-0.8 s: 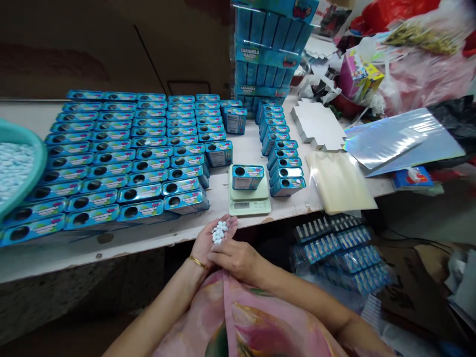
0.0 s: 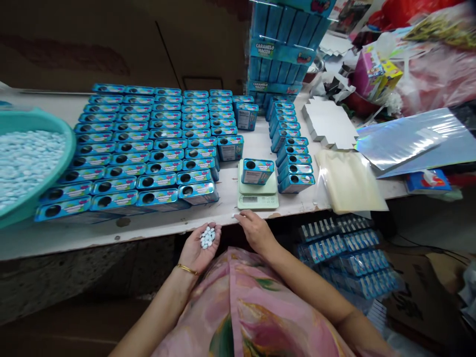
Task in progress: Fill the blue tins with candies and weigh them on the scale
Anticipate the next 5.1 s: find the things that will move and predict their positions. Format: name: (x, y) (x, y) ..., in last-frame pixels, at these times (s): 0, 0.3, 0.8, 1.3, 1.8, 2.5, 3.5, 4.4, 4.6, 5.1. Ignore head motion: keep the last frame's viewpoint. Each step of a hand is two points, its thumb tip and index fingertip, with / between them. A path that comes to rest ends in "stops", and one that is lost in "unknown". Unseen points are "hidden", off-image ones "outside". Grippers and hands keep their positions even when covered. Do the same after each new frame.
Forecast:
blue candy tin: (297, 182) (297, 182) (297, 182) (297, 182) (297, 182) (297, 182) (294, 177) (263, 176) stops
handful of pale blue candies: (207, 237) (207, 238) (212, 238) (229, 246) (237, 242) (230, 238) (219, 237) stops
left hand: (208, 227)/(212, 223) (209, 227)/(211, 224) (214, 228)/(218, 226) (234, 235)/(236, 236) (240, 232)/(244, 233) (234, 227)/(239, 227) (224, 229)/(228, 225) (221, 230)/(226, 226) (220, 228)/(226, 224) (218, 227)/(226, 223)
right hand: (241, 222)/(232, 216) (237, 207)/(231, 206) (267, 190)/(255, 183) (235, 244)/(231, 233) (243, 242)/(243, 240) (254, 207)/(248, 193) (295, 187)/(294, 180) (288, 184)/(284, 171) (284, 188)/(287, 169) (278, 182)/(274, 168)

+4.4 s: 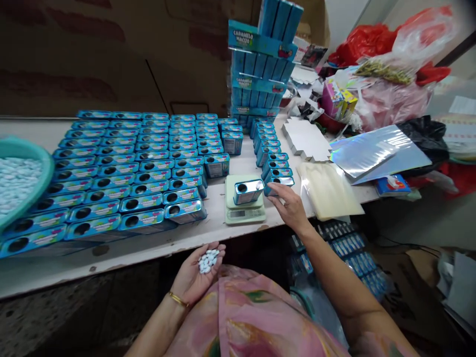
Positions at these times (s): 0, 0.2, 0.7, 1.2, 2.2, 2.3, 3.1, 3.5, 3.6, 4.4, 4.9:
blue candy tin: (248, 191) (248, 191) (248, 191) (245, 191) (237, 196) (238, 196) (243, 193) (250, 185) (253, 182) (247, 189) (247, 189)
handful of pale blue candies: (208, 261) (209, 259) (208, 258) (209, 256) (226, 214) (226, 211) (229, 207) (228, 205) (224, 209) (221, 256) (221, 254)
left hand: (210, 248)/(216, 243) (209, 246)/(216, 241) (207, 246)/(215, 241) (208, 245)/(216, 240) (227, 199)/(233, 193) (228, 198)/(235, 192) (231, 194)/(238, 189) (226, 195)/(228, 191) (222, 198)/(224, 195) (226, 241)/(231, 235) (227, 242)/(229, 238)
right hand: (272, 197)/(267, 185) (269, 201)/(270, 183) (263, 196)/(258, 183) (254, 196)/(249, 182) (239, 210)/(225, 206) (241, 210)/(226, 207) (246, 208)/(228, 207) (256, 187)/(254, 173) (254, 187)/(257, 173) (233, 257)/(226, 250) (230, 257)/(228, 256)

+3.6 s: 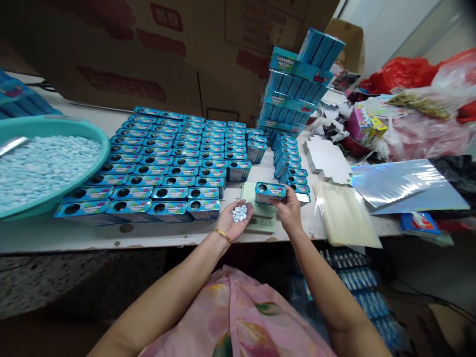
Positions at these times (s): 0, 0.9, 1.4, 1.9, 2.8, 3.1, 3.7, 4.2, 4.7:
blue candy tin: (271, 192) (264, 198) (264, 198) (264, 198) (265, 198) (253, 206) (258, 209) (257, 208) (267, 201)
handful of pale blue candies: (239, 213) (230, 258) (230, 256) (231, 254) hidden hidden hidden hidden hidden
small handful of pale blue candies: hidden hidden hidden hidden hidden hidden hidden (242, 216) (243, 197)
left hand: (239, 202)/(242, 200) (236, 245)/(242, 240) (237, 245)/(240, 243) (234, 241)/(238, 239) unknown
right hand: (272, 198)/(277, 185) (241, 262)/(236, 253) (238, 262)/(236, 260) (250, 235)/(243, 229) (268, 203)/(273, 187) (262, 213)/(258, 197) (263, 217)/(251, 207) (265, 215)/(254, 204) (271, 206)/(273, 193)

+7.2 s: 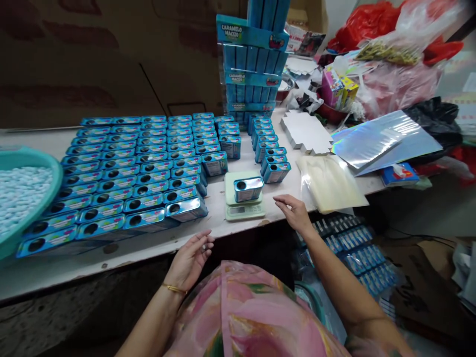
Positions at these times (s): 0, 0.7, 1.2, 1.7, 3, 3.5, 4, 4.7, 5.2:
blue candy tin: (248, 189) (248, 189) (234, 193) (228, 193) (256, 185) stops
small handful of pale blue candies: hidden hidden hidden hidden (208, 225) (222, 227) (229, 237) (236, 230) (235, 207)
left hand: (208, 240)/(210, 232) (212, 238)/(212, 231) (217, 195)/(227, 191) (224, 191)/(236, 187) (210, 213)/(214, 209) (232, 216)/(230, 219) (230, 226)/(235, 222) (239, 217)/(240, 215) (236, 197)/(240, 190)
right hand: (278, 201)/(273, 198) (266, 201)/(270, 185) (244, 201)/(227, 197) (236, 206)/(218, 208) (257, 192)/(262, 176) (266, 211)/(267, 199) (252, 237)/(243, 226) (244, 227)/(241, 226) (251, 181)/(246, 181)

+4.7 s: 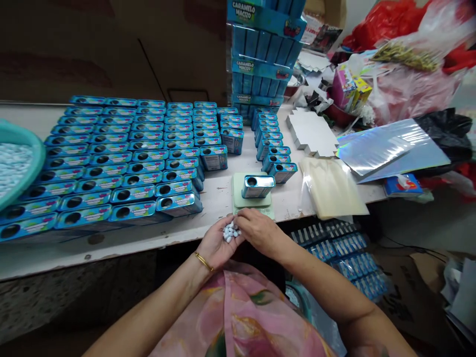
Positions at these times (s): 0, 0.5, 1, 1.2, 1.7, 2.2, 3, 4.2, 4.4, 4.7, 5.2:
small handful of pale blue candies: (231, 232) (231, 208) (223, 226) (226, 249) (232, 259) (232, 245) (225, 233) (225, 230) (223, 234) (230, 256) (232, 256)
left hand: (235, 218)/(236, 216) (233, 197)/(239, 189) (225, 216)/(231, 209) (230, 234)/(235, 230) (238, 243)/(242, 242) (236, 231)/(240, 230) (226, 219)/(235, 212) (228, 215)/(239, 209) (226, 219)/(239, 214) (235, 234)/(249, 231) (240, 238)/(242, 239)
right hand: (240, 229)/(237, 227) (251, 181)/(246, 181) (263, 189)/(253, 186) (238, 249)/(229, 238) (242, 258)/(238, 253) (242, 244)/(237, 241) (238, 226)/(228, 219) (254, 180)/(245, 177) (249, 212)/(237, 206) (237, 261)/(228, 254) (240, 261)/(230, 256)

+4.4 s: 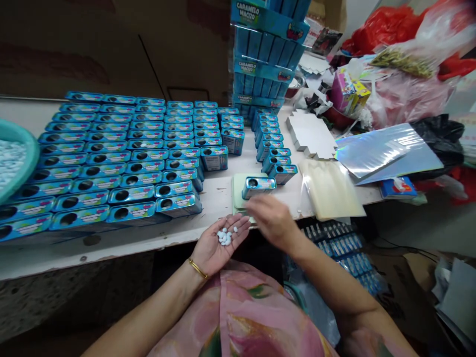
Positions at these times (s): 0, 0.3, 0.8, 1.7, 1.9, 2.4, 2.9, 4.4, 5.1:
blue candy tin: (259, 187) (259, 187) (259, 187) (259, 187) (254, 187) (213, 166) stops
blue candy tin: (284, 174) (284, 174) (284, 174) (284, 174) (284, 174) (284, 174) (284, 175) (258, 187) (242, 193)
small handful of pale blue candies: (225, 236) (231, 257) (233, 258) (231, 243) (224, 238) (206, 242) (214, 243) (231, 253) (223, 210)
left hand: (228, 220)/(240, 215) (236, 235)/(249, 232) (241, 239)/(243, 241) (234, 227)/(244, 226) (226, 222)/(232, 223) (210, 228)/(213, 228) (220, 229)/(224, 228) (234, 236)/(242, 233) (221, 197)/(227, 193)
right hand: (251, 214)/(240, 208) (238, 262)/(229, 256) (241, 262)/(231, 257) (251, 217)/(241, 207) (259, 193)/(255, 177) (230, 167)/(224, 158) (290, 176)/(286, 174) (243, 256)/(235, 249) (249, 203)/(235, 197)

